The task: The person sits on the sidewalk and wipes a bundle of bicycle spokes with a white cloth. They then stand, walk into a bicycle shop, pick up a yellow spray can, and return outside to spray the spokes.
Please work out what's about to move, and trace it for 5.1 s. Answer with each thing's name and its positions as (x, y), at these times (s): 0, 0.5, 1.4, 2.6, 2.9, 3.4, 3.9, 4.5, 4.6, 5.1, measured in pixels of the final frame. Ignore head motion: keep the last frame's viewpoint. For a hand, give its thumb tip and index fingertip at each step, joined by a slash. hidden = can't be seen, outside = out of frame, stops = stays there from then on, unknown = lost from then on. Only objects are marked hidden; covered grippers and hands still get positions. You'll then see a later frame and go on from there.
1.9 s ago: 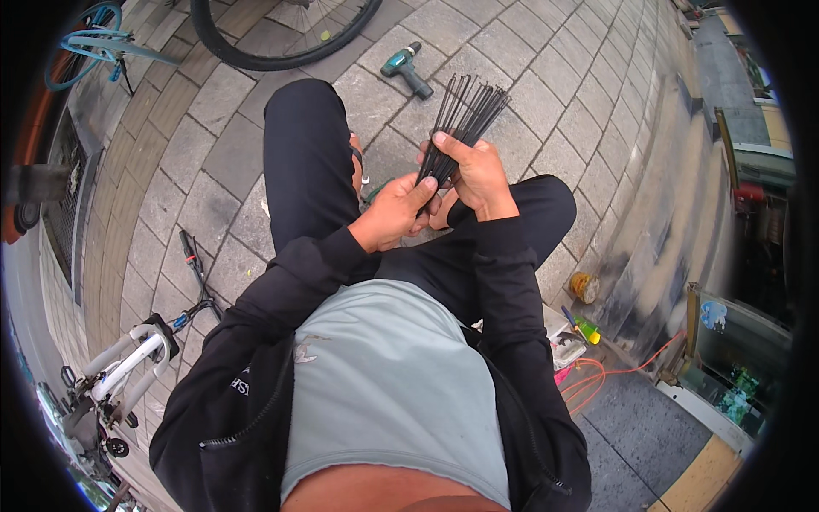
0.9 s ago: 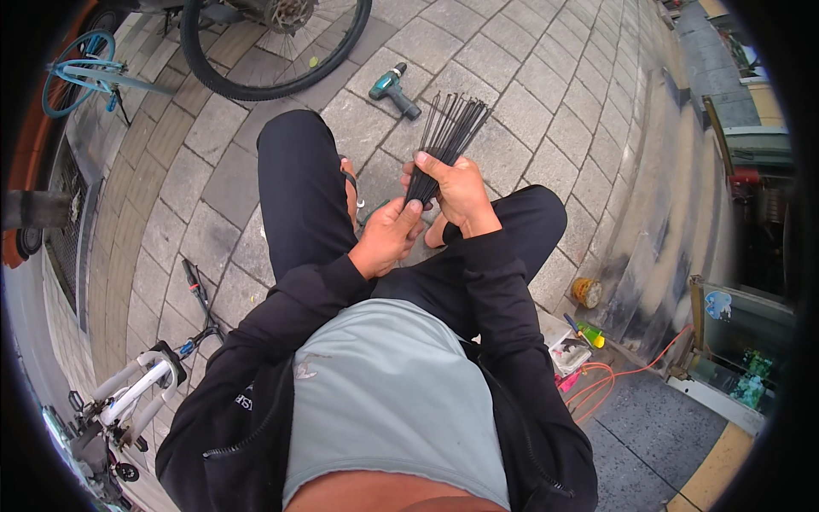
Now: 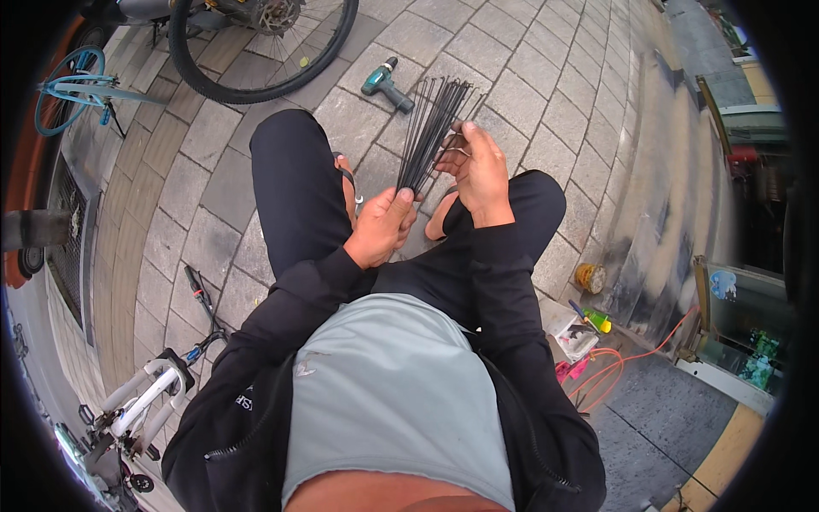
bundle of black bicycle spokes: (426, 137) (429, 138) (434, 139) (439, 140) (448, 151) (453, 161) (452, 161) (469, 188) (470, 189) (473, 196)
left hand: (408, 191)/(419, 202) (408, 191)/(420, 204) (410, 194)/(421, 206) (419, 200)/(408, 206) (421, 207)/(417, 205) (424, 210)/(416, 207) (423, 210)/(416, 207) (430, 230)/(425, 229) stops
right hand: (470, 126)/(454, 128) (479, 121)/(461, 123) (485, 105)/(474, 109) (476, 151)/(477, 131) (482, 166)/(479, 152) (480, 181)/(485, 170) (480, 182)/(478, 174) (491, 222)/(487, 215) (490, 223)/(487, 217) (488, 225)/(490, 224)

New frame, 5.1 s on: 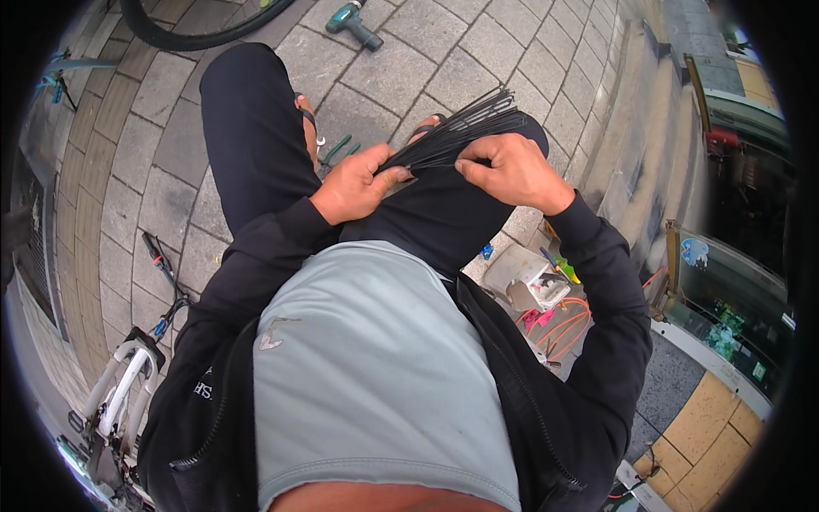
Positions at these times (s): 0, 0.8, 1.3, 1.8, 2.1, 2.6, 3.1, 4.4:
bundle of black bicycle spokes: (449, 133) (438, 126) (438, 120) (437, 118) (442, 124) (437, 106) stops
left hand: (403, 173)/(394, 170) (404, 163)/(400, 160) (405, 160)/(404, 161) (405, 160)/(406, 163) (406, 164)/(406, 166) (397, 158)/(394, 166) stops
right hand: (467, 165)/(467, 165) (461, 151)/(461, 147) (460, 147)/(461, 144) (460, 143)/(460, 140) (460, 148)/(462, 143) (490, 123)/(489, 108) (464, 133)/(469, 120) (450, 134)/(463, 128)

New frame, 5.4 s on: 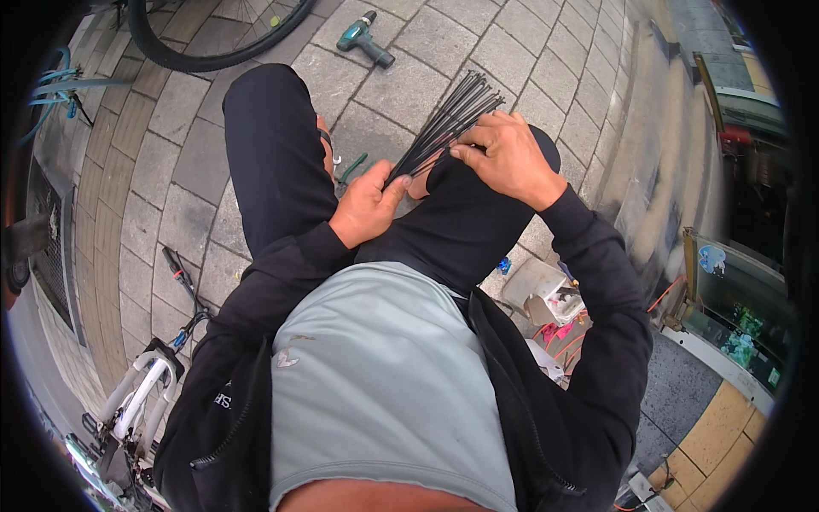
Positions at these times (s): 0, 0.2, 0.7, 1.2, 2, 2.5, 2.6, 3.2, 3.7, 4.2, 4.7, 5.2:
bundle of black bicycle spokes: (443, 129) (441, 129) (433, 120) (415, 103) (433, 22) outside outside (710, 21) (726, 37) (740, 74) (758, 128) (771, 159)
left hand: (407, 181)/(398, 181) (406, 181)/(397, 181) (403, 175)/(392, 181) (394, 162)/(389, 172) (417, 60)/(417, 70) (491, 11)/(483, 17) outside/(530, 2) (719, 35)/(715, 38) (727, 38)/(723, 40) (740, 75)/(738, 76) (753, 116)/(750, 118) (769, 143)/(766, 146)
right hand: (461, 151)/(465, 146) (459, 151)/(464, 144) (468, 127)/(471, 117) (480, 92)/(468, 92) (450, 21)/(440, 28) outside outside (720, 38)/(713, 33) (731, 43)/(730, 42) (747, 90)/(742, 89) (763, 126)/(758, 124) (774, 164)/(770, 163)

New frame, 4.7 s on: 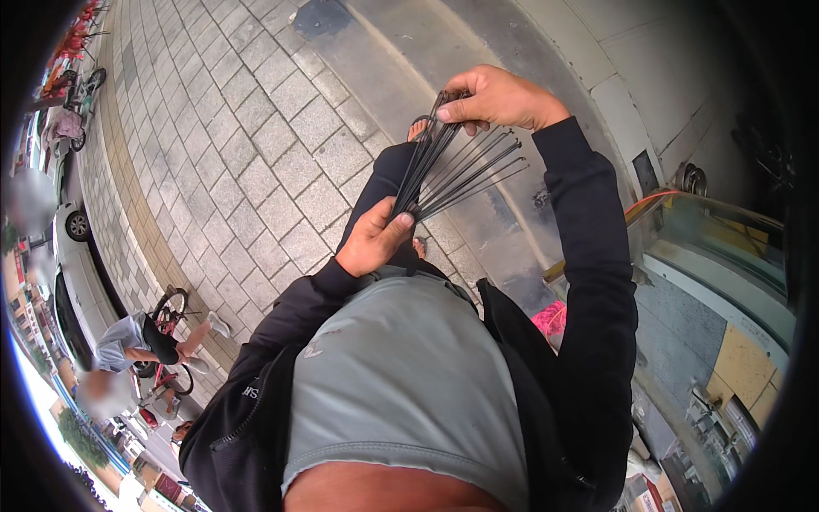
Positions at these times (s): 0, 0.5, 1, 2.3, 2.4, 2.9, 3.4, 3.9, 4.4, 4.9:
bundle of black bicycle spokes: (444, 164) (559, 21) (680, 36) hidden hidden hidden hidden hidden hidden hidden
silver spray can: hidden hidden hidden (775, 273) (775, 273) (775, 273) (768, 271) (767, 256) (771, 255) (775, 275)
left hand: (408, 219)/(413, 221) (506, 48)/(510, 65) (631, 12)/(632, 26) unknown
right hand: (440, 112)/(439, 106) outside (708, 30)/(700, 36) (782, 181)/(776, 177) (774, 203)/(770, 198) (765, 268)/(756, 281) (762, 276)/(755, 292) (758, 243)/(758, 266) (760, 239)/(762, 260) (764, 274)/(758, 288)

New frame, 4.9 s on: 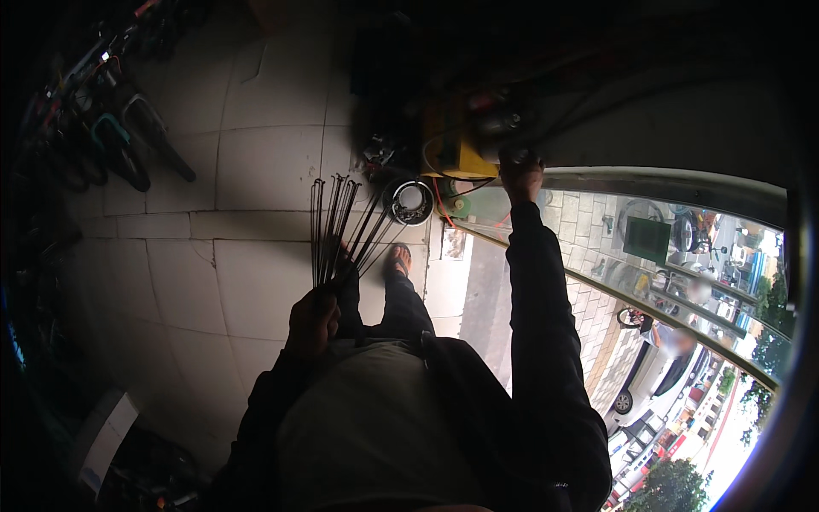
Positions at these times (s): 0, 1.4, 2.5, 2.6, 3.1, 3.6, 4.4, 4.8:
bundle of black bicycle spokes: (339, 233) (359, 234) (287, 376) (250, 384) (137, 390) (102, 383) (70, 385) (65, 392)
left hand: (330, 292)/(335, 305) (337, 295)/(342, 314) (300, 417)/(316, 417) (278, 425)/(295, 418) (171, 415)/(181, 411) (122, 397)/(127, 396) (79, 390)/(81, 386) (70, 391)/(71, 389)
right hand: (503, 151)/(523, 150) (336, 282)/(327, 278) (290, 410)/(286, 401) (270, 417)/(266, 409) (155, 410)/(160, 404) (105, 389)/(111, 384) (68, 385)/(72, 382) (64, 389)/(66, 389)

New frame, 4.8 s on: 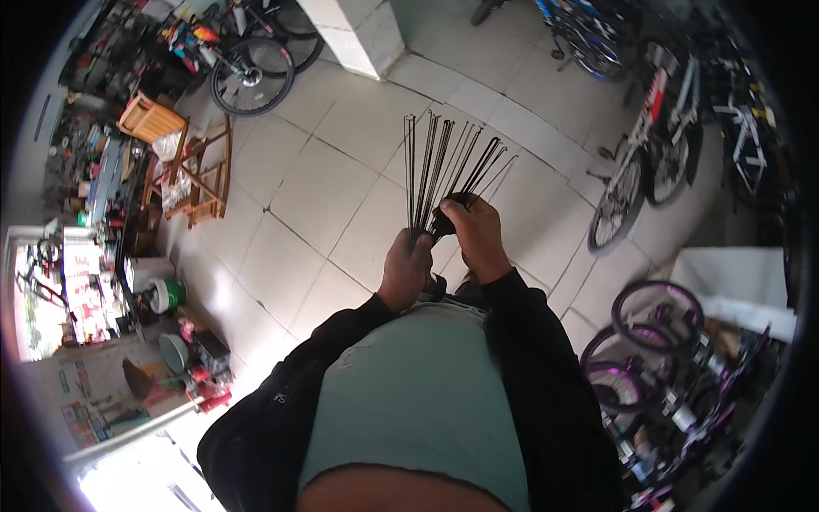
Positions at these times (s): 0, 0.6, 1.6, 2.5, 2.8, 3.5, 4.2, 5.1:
bundle of black bicycle spokes: (442, 175) (463, 0) outside outside outside outside outside outside
left hand: (425, 236)/(428, 242) (456, 28)/(460, 37) outside outside outside outside outside outside
right hand: (446, 202)/(442, 204) (474, 9)/(470, 15) outside outside outside outside outside outside

